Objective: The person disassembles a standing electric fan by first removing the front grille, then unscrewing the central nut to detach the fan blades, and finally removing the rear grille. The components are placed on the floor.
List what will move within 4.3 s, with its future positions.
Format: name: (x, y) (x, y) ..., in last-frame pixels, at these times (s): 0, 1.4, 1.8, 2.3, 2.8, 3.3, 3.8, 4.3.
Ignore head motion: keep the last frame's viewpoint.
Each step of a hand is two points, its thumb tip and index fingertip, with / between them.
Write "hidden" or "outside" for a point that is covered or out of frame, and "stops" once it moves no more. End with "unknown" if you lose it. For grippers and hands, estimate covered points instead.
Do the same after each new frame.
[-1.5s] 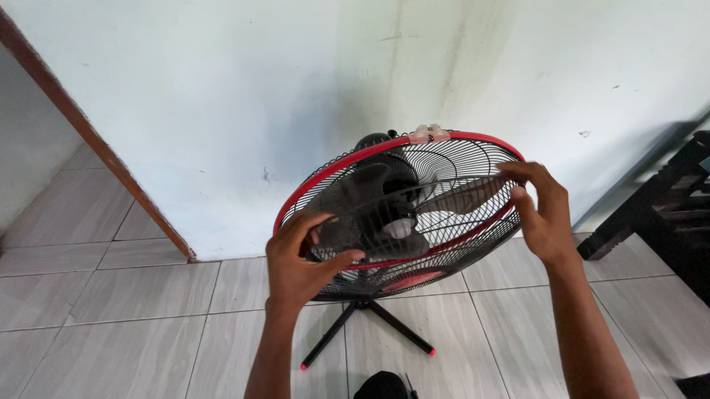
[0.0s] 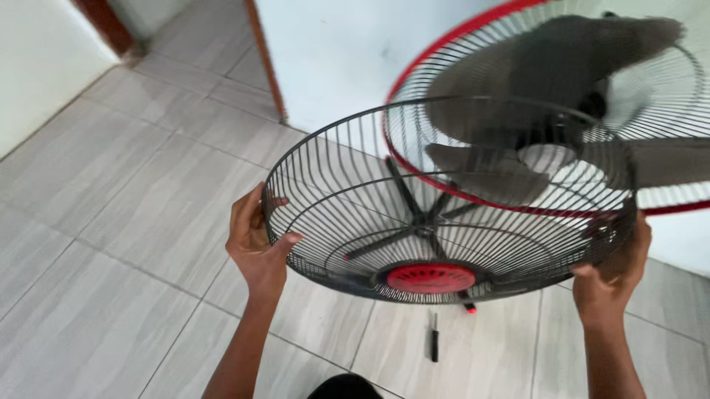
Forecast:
black wire front grille with red center: (442, 222) (235, 284) (238, 283) (221, 281) stops
left hand: (304, 235)/(260, 183) (158, 273)/(146, 283) (165, 271)/(155, 282) (183, 266)/(157, 266) (305, 234)/(297, 223) (454, 226)/(446, 213) (485, 253)/(478, 236) (506, 251)/(503, 235)
right hand: (569, 266)/(628, 207) (259, 236)/(271, 222) (258, 236)/(271, 222) (267, 248)/(279, 232) (352, 262)/(357, 247) (486, 251)/(483, 234) (573, 281)/(552, 249) (583, 283)/(563, 253)

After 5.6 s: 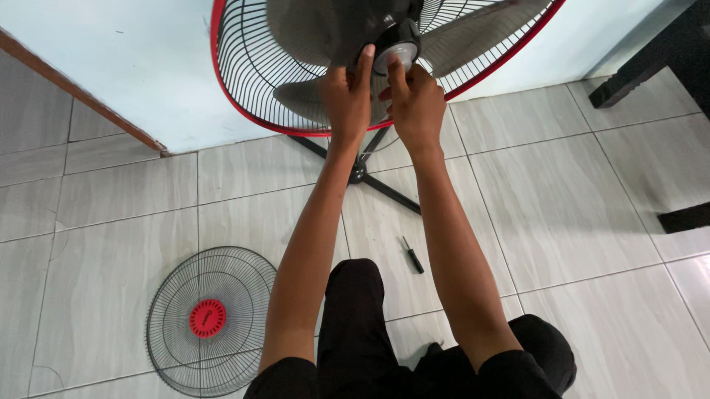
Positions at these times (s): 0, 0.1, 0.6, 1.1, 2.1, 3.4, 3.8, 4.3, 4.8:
dark gray three-blade fan propeller: (392, 39) (388, 36) (385, 42) (388, 44) (386, 49) (392, 57) stops
left hand: (369, 50)/(371, 68) (364, 51)/(369, 79) (358, 48)/(362, 60) (362, 45)/(365, 44) (360, 45)/(362, 46) (371, 49)/(368, 51) stops
right hand: (392, 55)/(391, 85) (388, 53)/(391, 83) (382, 54)/(389, 82) (381, 54)/(392, 81) (379, 54)/(386, 84) (390, 55)/(394, 79) (390, 52)/(392, 82) (401, 50)/(388, 98) (413, 49)/(387, 93)

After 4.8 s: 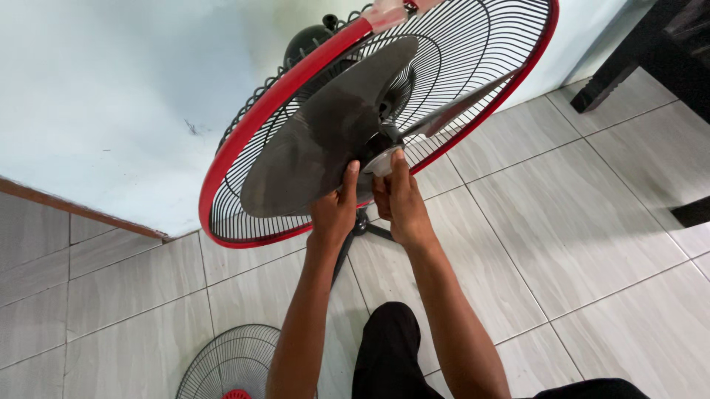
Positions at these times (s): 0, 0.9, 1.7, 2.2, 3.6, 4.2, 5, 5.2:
right hand: (402, 149)/(386, 192) (383, 162)/(388, 169) (399, 152)/(386, 191) (387, 161)/(398, 175) (404, 152)/(382, 188) (392, 161)/(394, 187) (376, 177)/(400, 169) (389, 165)/(386, 190)

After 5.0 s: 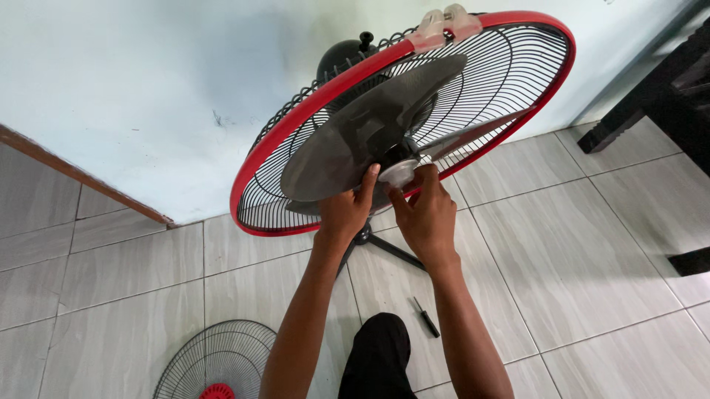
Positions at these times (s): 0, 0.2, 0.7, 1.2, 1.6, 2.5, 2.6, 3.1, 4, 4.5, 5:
right hand: (389, 185)/(413, 180) (402, 175)/(397, 200) (404, 171)/(400, 196) (396, 178)/(402, 194) (391, 181)/(414, 176) (385, 190)/(418, 172) (386, 190)/(416, 172) (385, 186)/(416, 175) (392, 181)/(416, 177) (392, 188)/(413, 185) (390, 186)/(414, 178)

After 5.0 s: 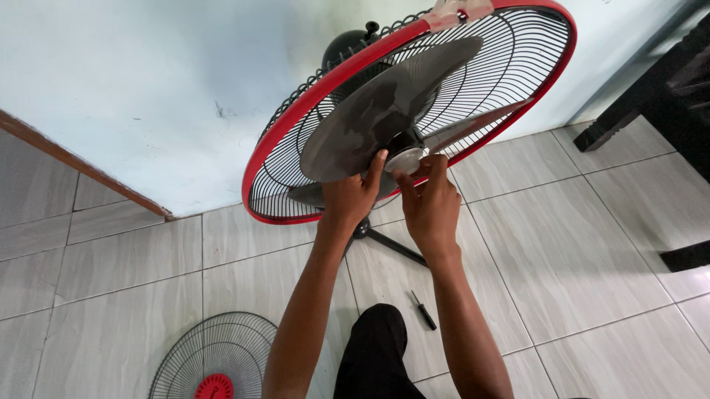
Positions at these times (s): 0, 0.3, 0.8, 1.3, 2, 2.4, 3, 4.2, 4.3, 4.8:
dark gray three-blade fan propeller: (397, 141) (396, 140) (396, 141) (396, 142) (397, 142) (397, 143) (395, 145) (390, 137) (390, 135) (391, 121)
left hand: (384, 152)/(380, 154) (384, 152)/(381, 153) (384, 152)/(379, 153) (385, 152)/(380, 151) (387, 153)/(380, 153) (388, 153)/(383, 151) (389, 153)/(384, 152) (400, 159)/(384, 148) (398, 160)/(378, 146) (386, 170)/(367, 146)
right hand: (397, 172)/(421, 164) (394, 177)/(424, 159) (391, 173)/(421, 159) (393, 175)/(425, 157) (395, 174)/(425, 160) (399, 168)/(429, 163) (402, 167)/(429, 154) (409, 172)/(424, 147) (409, 174)/(423, 148) (406, 184)/(412, 158)

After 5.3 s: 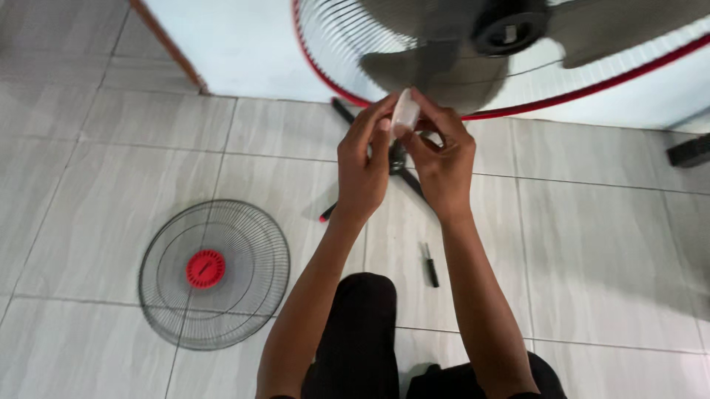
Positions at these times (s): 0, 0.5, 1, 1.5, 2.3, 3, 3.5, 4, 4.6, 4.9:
white plastic blade nut: (405, 113) (180, 214) (113, 382) (155, 367) (145, 363) (145, 363) (145, 363) (145, 363) hidden hidden
dark gray three-blade fan propeller: (507, 24) (507, 24) (507, 24) (507, 24) (507, 24) (507, 24) (507, 24) (499, 38) (489, 67) (484, 77)
left hand: (385, 122)/(392, 98) (145, 236)/(130, 214) outside outside (128, 287)/(116, 276) (386, 173)/(387, 154) (483, 83)/(472, 52) (517, 62)/(496, 39) (535, 50)/(523, 32) (535, 51)/(526, 31)
right hand: (399, 130)/(413, 93) (143, 243)/(129, 216) outside/(65, 390) (132, 388)/(112, 380) (176, 259)/(170, 250) (444, 185)/(438, 168) (536, 107)/(542, 79) (543, 75)/(549, 51) (544, 53)/(543, 43) (541, 52)/(547, 42)

